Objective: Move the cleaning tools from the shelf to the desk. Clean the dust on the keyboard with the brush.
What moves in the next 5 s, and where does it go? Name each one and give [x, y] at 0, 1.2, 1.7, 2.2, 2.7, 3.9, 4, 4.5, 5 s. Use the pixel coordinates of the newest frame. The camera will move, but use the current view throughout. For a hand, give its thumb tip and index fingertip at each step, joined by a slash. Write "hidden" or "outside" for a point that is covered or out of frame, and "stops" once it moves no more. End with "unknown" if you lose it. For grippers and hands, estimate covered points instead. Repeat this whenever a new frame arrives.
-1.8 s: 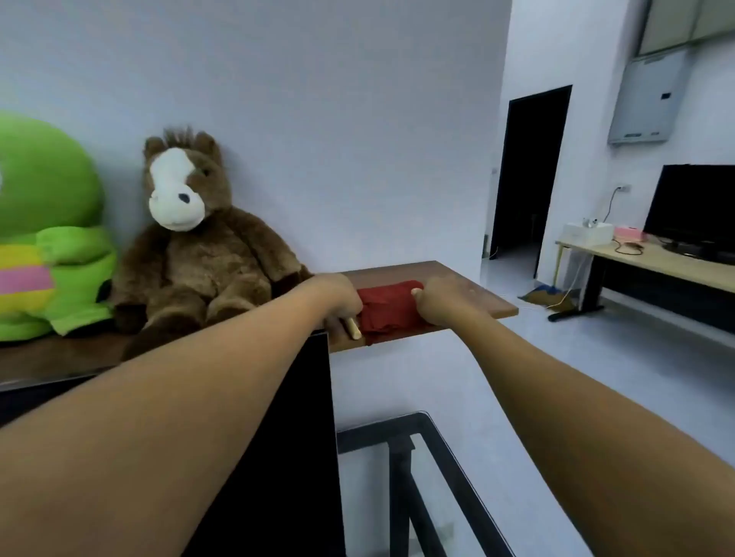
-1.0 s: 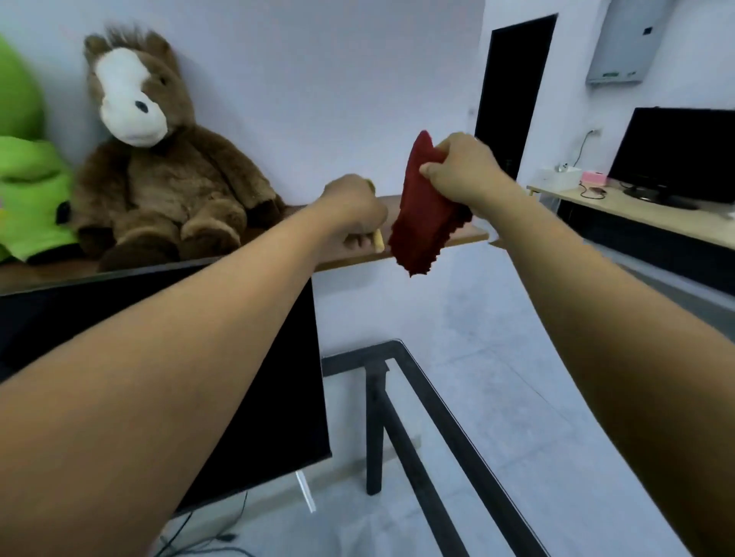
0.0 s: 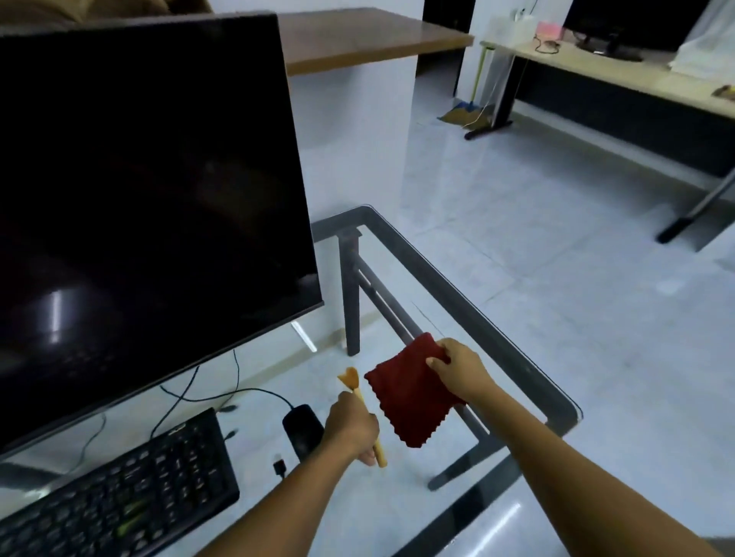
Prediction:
red cleaning cloth: [413, 390] [422, 368] stops
small yellow-handled brush: [364, 417] [365, 403] [202, 402] outside outside outside outside outside outside
left hand: [366, 416]/[359, 417] [265, 432]/[260, 424] [115, 497]/[102, 474] outside outside outside outside outside outside
right hand: [428, 358]/[431, 353] [367, 409]/[369, 392] [212, 409]/[210, 402] outside outside outside outside outside outside

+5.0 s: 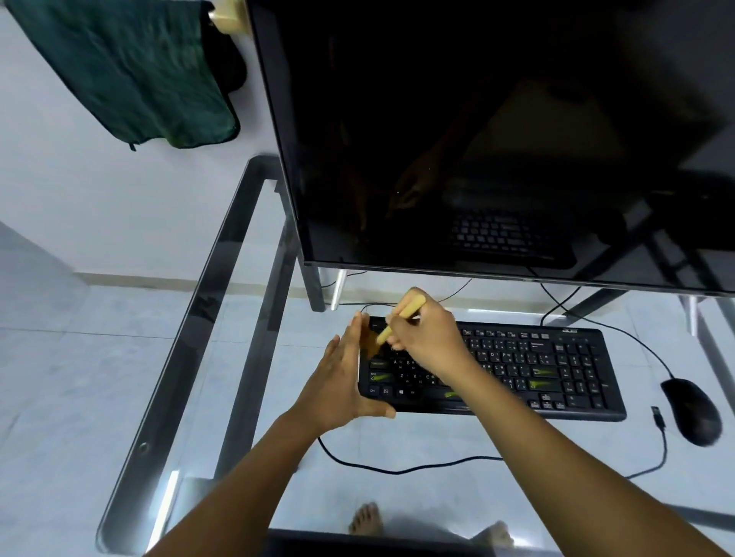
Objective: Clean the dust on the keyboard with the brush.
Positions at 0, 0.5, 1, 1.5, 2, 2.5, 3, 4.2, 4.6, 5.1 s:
small yellow-handled brush: [393, 325] [442, 334] [443, 385] [425, 398] [449, 335] [416, 323] [444, 339] [537, 333] [541, 356] [563, 368]
left hand: [403, 410]/[359, 309] [402, 412]/[367, 316] [401, 414]/[368, 319] [395, 419]/[370, 321] [413, 410]/[371, 318] [407, 409]/[363, 316] [407, 410]/[371, 315] [455, 412]/[437, 322] [486, 410]/[460, 319] [494, 403]/[456, 319]
right hand: [396, 310]/[401, 316] [447, 323]/[447, 326] [449, 379]/[449, 383] [433, 383]/[436, 389] [451, 333]/[449, 330] [421, 327]/[415, 326] [454, 334]/[446, 336] [532, 335]/[528, 333] [538, 354]/[534, 353] [561, 364]/[557, 368]

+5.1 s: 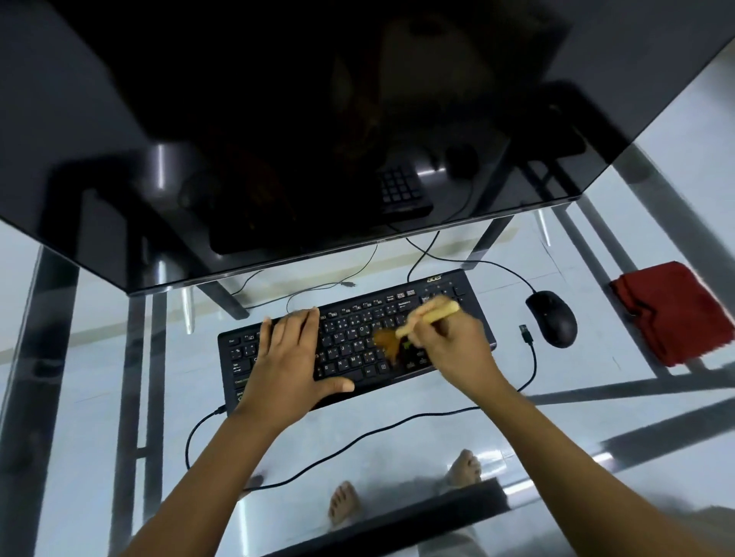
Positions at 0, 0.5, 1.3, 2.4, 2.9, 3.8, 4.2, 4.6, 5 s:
small yellow-handled brush: [416, 324] [445, 295] [500, 288] [523, 303] [508, 285] [484, 326] [513, 310] [510, 303] [410, 304]
left hand: [358, 381]/[315, 305] [387, 380]/[358, 293] [421, 375]/[387, 290] [414, 379]/[389, 291] [418, 378]/[390, 291] [419, 378]/[386, 292] [418, 378]/[386, 294] [404, 378]/[364, 299] [378, 379]/[337, 305]
right hand: [415, 321]/[410, 327] [445, 293]/[440, 293] [498, 289]/[494, 288] [521, 300]/[515, 303] [508, 282]/[502, 284] [491, 324]/[485, 327] [515, 309]/[509, 312] [509, 304]/[503, 304] [415, 299]/[408, 303]

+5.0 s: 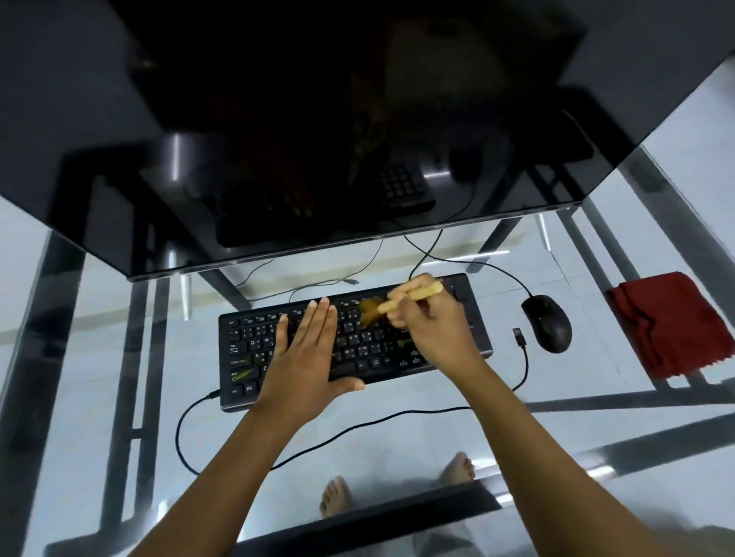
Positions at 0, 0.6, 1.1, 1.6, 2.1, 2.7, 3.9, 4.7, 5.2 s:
small yellow-handled brush: [401, 301] [383, 334] [316, 341] [277, 377] [297, 323] [225, 317] [283, 310] [311, 308] [254, 306]
left hand: [367, 374]/[330, 299] [309, 388]/[264, 317] [267, 403]/[218, 321] [263, 412]/[219, 325] [257, 401]/[213, 327] [257, 399]/[187, 327] [258, 404]/[203, 326] [256, 409]/[208, 327] [256, 411]/[205, 327]
right hand: [406, 296]/[399, 300] [388, 327]/[379, 334] [310, 351]/[304, 354] [273, 377]/[268, 381] [303, 316]/[293, 321] [225, 308]/[224, 315] [283, 312]/[272, 317] [309, 306]/[300, 307] [256, 304]/[250, 308]

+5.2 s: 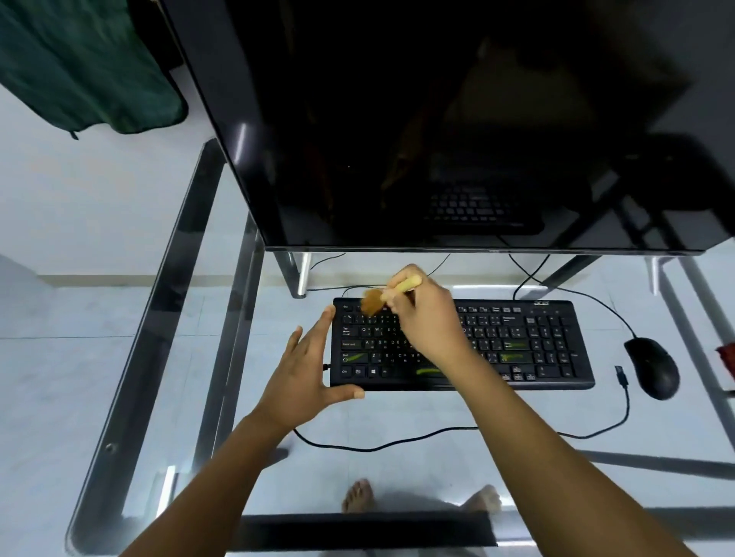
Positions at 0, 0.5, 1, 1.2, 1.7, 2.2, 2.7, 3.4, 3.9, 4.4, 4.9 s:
small yellow-handled brush: [390, 293] [424, 346] [413, 321] [396, 301] [477, 296] [515, 298] [515, 352] [535, 301] [568, 305] [616, 317] [621, 346]
left hand: [371, 391]/[332, 304] [384, 388]/[341, 298] [382, 387]/[339, 304] [382, 387]/[339, 304] [415, 375]/[380, 298] [439, 382]/[399, 301] [453, 387]/[410, 306] [485, 384]/[445, 305] [510, 380]/[470, 298] [538, 381]/[508, 298] [543, 382]/[508, 300]
right hand: [391, 292]/[388, 294] [430, 346]/[418, 344] [416, 319]/[410, 317] [396, 298]/[393, 298] [473, 296]/[472, 291] [503, 300]/[500, 296] [503, 344]/[506, 346] [527, 303]/[523, 298] [560, 305]/[556, 303] [603, 315]/[604, 314] [613, 347]/[612, 345]

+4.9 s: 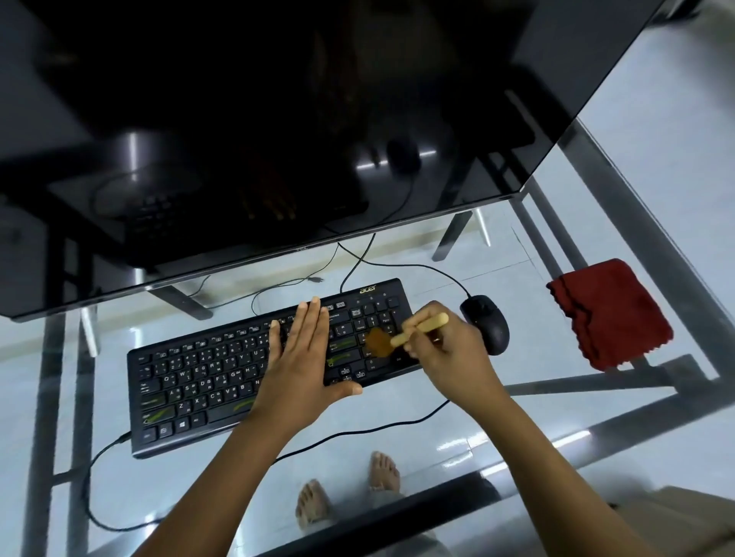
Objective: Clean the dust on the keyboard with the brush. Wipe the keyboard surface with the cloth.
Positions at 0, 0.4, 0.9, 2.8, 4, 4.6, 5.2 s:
red cleaning cloth: [610, 314] [610, 314] [610, 314] [376, 336] [397, 320] [380, 326] [374, 330]
small yellow-handled brush: [407, 333] [439, 322] [534, 297] [547, 325] stops
left hand: [365, 381]/[321, 301] [366, 380]/[320, 300] [387, 369]/[349, 296] [347, 393]/[302, 299] [340, 394]/[299, 302] [316, 394]/[273, 303] [316, 397]/[272, 304]
right hand: [415, 329]/[409, 330] [441, 323]/[437, 321] [534, 297]/[542, 294] [337, 357]/[334, 343] [367, 297]/[372, 300] [336, 342]/[315, 321] [315, 342]/[308, 313]

